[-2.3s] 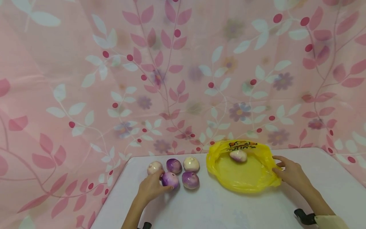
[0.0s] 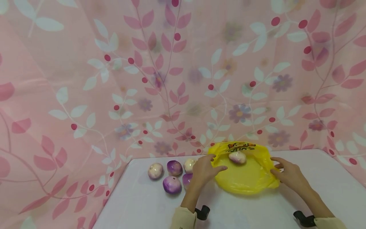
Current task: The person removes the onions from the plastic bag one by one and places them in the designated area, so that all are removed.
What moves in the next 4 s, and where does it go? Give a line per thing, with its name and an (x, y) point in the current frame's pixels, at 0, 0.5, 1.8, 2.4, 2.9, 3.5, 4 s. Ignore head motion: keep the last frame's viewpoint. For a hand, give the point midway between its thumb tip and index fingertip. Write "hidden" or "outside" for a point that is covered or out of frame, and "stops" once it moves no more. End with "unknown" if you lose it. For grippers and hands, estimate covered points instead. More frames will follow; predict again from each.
pale oval onion with purple tint: (237, 157) (237, 157) (239, 157) (245, 157) (245, 158) (245, 160) (239, 161)
left hand: (220, 163) (228, 161) (238, 160) (238, 161) (246, 161) (246, 163) (239, 164)

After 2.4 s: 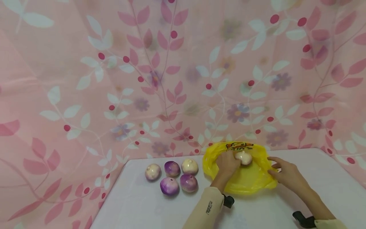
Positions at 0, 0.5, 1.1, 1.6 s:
left hand: (237, 161) (244, 161) (244, 163) (238, 165)

